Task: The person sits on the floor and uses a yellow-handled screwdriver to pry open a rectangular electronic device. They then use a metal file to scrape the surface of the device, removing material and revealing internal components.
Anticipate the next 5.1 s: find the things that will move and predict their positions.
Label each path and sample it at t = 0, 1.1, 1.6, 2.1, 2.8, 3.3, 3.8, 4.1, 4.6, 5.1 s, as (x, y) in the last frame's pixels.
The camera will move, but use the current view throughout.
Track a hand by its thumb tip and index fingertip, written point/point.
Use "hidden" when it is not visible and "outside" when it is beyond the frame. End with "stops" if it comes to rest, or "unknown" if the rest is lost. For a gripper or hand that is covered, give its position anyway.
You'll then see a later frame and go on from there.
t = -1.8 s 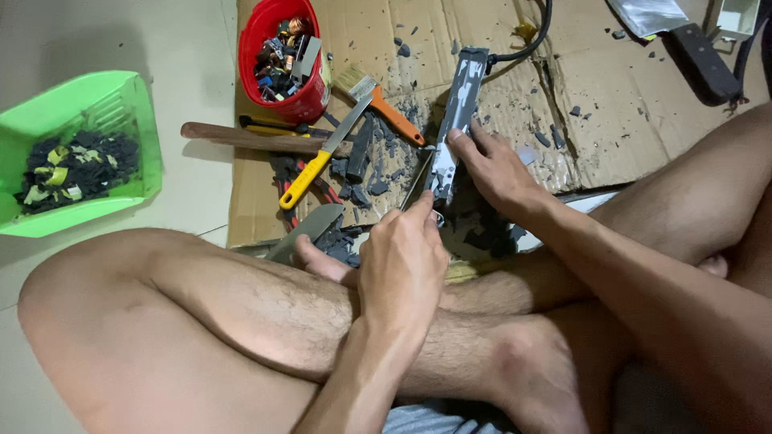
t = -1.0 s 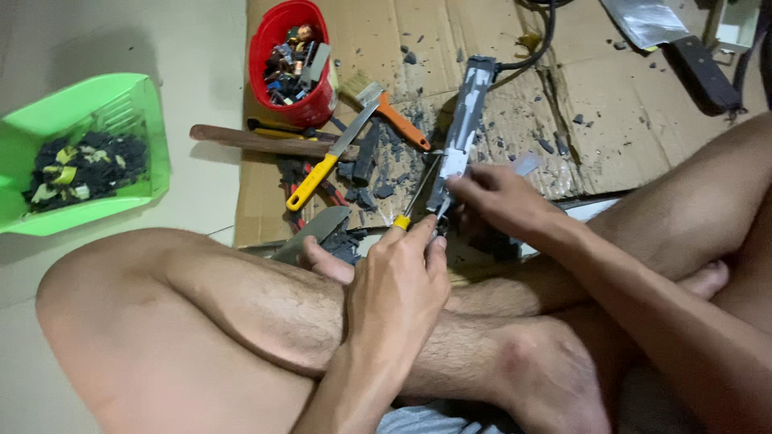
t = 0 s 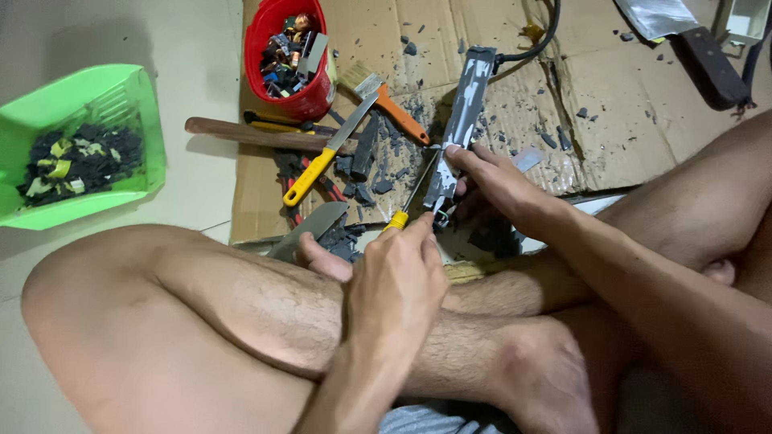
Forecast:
small silver metal scraping tool: hidden hidden hidden hidden hidden hidden hidden (399, 177) (425, 198) (412, 195)
left hand: (429, 242)/(428, 216) (409, 231)/(425, 217) (410, 243)/(416, 219) (414, 240)/(418, 206) (421, 241)/(423, 200) (423, 228)/(425, 210) (417, 242)/(421, 208) (404, 183)/(415, 189) (417, 206)/(428, 203) (398, 202)/(404, 198)

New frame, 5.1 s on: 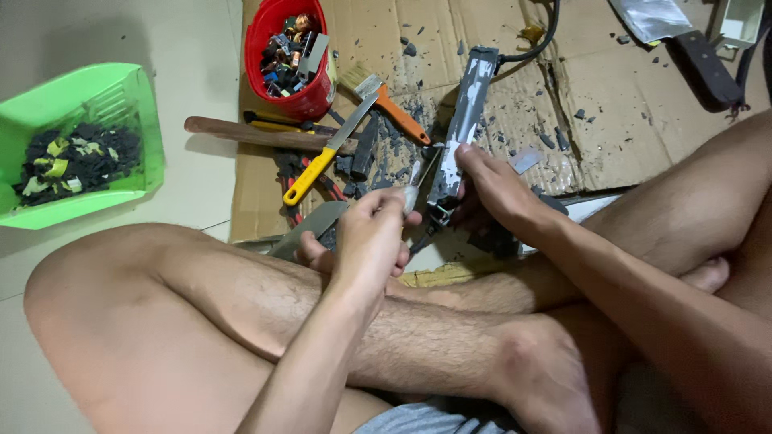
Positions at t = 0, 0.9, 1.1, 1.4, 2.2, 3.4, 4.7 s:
small silver metal scraping tool: (411, 194) (422, 177) (426, 170) (432, 166) hidden hidden hidden
left hand: (397, 201)/(403, 197) (421, 189)/(418, 186) (428, 175)/(426, 172) (443, 173)/(438, 169) (436, 147)/(438, 147) (440, 156)/(444, 165) (452, 170)/(455, 176)
right hand: (449, 139)/(462, 147) (445, 128)/(485, 123) (456, 130)/(475, 133) (454, 153)/(470, 129) (437, 180)/(459, 145) (441, 180)/(469, 125) (441, 180)/(475, 128)

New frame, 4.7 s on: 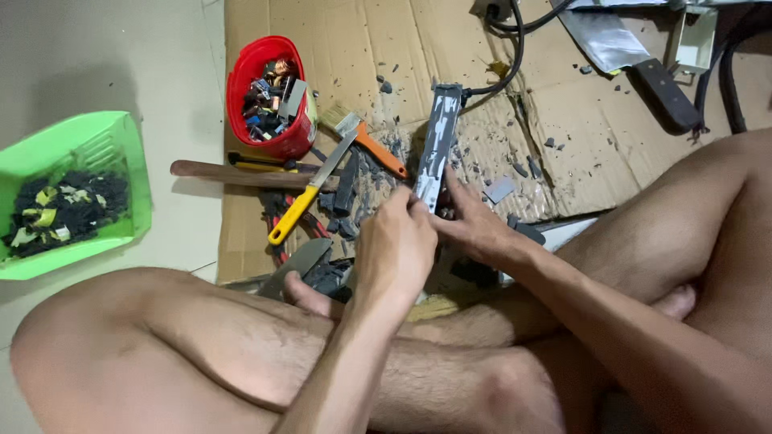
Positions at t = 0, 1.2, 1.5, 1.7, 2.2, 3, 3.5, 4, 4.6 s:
left hand: (425, 209)/(430, 211) (423, 200)/(425, 203) (421, 198)/(422, 198) (425, 199)/(426, 201) (425, 191)/(429, 193) (434, 178)/(433, 179) (434, 168)/(436, 173) (410, 202)/(415, 204) (407, 232)/(403, 213)
right hand: (420, 213)/(451, 158) (416, 213)/(450, 160) (420, 211)/(451, 161) (420, 212)/(451, 159) (421, 214)/(449, 156) (422, 225)/(449, 157) (420, 220)/(451, 160) (419, 153)/(443, 157) (443, 181)/(459, 171)

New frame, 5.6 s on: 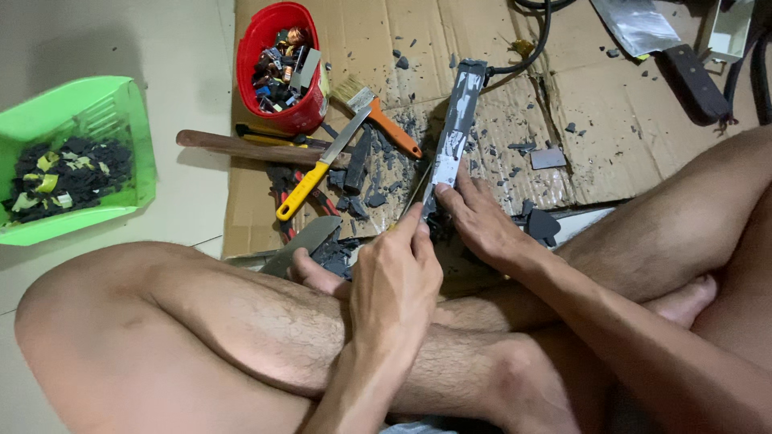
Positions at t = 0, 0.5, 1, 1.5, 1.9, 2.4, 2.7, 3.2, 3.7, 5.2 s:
small silver metal scraping tool: (425, 213) (424, 219) (424, 211) (422, 205) (420, 201) (417, 195) (419, 198) (423, 196) (429, 176) hidden
left hand: (418, 235)/(422, 216) (413, 222)/(418, 214) (403, 209)/(417, 206) (410, 191)/(423, 186) (423, 200)/(430, 196) (422, 208)/(416, 200) (415, 215)/(413, 203) (413, 219)/(416, 217) (424, 193)/(424, 192) (442, 165)/(430, 160)
right hand: (436, 181)/(459, 154) (435, 182)/(460, 157) (432, 180)/(459, 154) (428, 181)/(451, 153) (434, 183)/(456, 157) (434, 183)/(457, 159) (431, 180)/(454, 154) (433, 179)/(457, 154) (438, 181)/(456, 157) (427, 193)/(443, 178)

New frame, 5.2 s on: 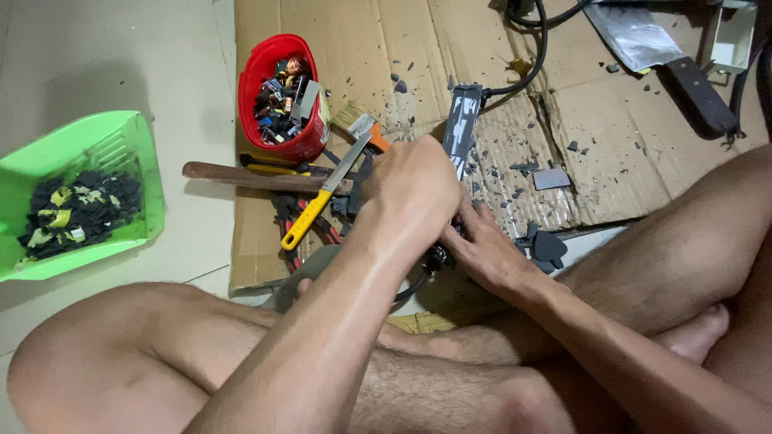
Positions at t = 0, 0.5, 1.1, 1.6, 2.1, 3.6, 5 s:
dark gray rectangular electronic device: (455, 163) (450, 167) (438, 175) (430, 183) (426, 206) (465, 185) (467, 186)
left hand: (438, 197)/(427, 190) (426, 201)/(426, 197) (417, 215)/(422, 215) (390, 246)/(396, 236) (398, 240)/(398, 227) (460, 226)/(462, 228) (464, 246)/(467, 247)
right hand: (426, 224)/(442, 203) (430, 225)/(452, 182) (417, 215)/(446, 180) (392, 236)/(433, 211) (452, 245)/(450, 233) (478, 245)/(486, 236) (482, 241)/(487, 233)

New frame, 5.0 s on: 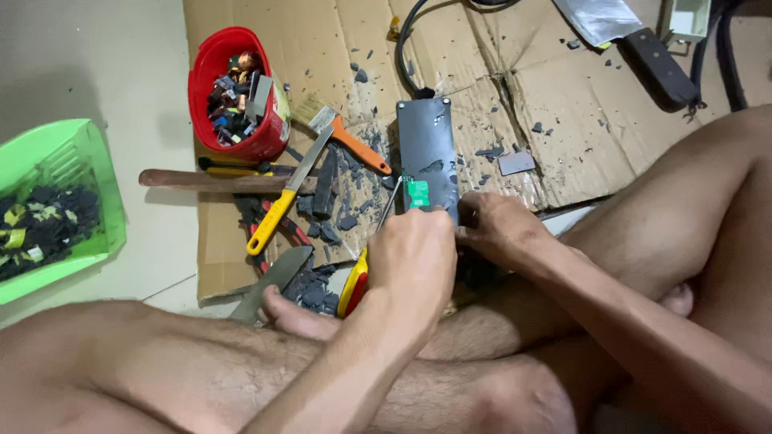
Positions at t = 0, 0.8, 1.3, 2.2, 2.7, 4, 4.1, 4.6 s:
dark gray rectangular electronic device: (429, 172) (426, 187) (417, 168) (421, 171) (421, 171) (435, 159) stops
small silver metal scraping tool: hidden (367, 209) (356, 224) hidden hidden hidden hidden hidden
yellow and red handled screwdriver: (367, 248) (367, 248) (348, 268) (345, 297) (345, 297) hidden hidden hidden
yellow-handled knife: (289, 192) (289, 192) (289, 192) (318, 188) (319, 189) (369, 318) stops
wooden-handled hammer: (239, 183) (239, 183) (239, 183) (261, 202) (277, 213) (381, 196) (380, 177) (395, 220)
left hand: (428, 236)/(433, 235) (366, 234)/(361, 211) (333, 244)/(342, 239) (368, 197)/(355, 195) (367, 144)/(346, 142) (402, 204)/(392, 227) (406, 192)/(397, 215) (417, 210)/(411, 240)
right hand: (453, 227)/(458, 219) (409, 230)/(464, 209) (414, 229)/(468, 178) (353, 259)/(375, 184) (318, 176)/(358, 132) (427, 228)/(470, 161) (430, 220)/(472, 157) (437, 226)/(478, 153)

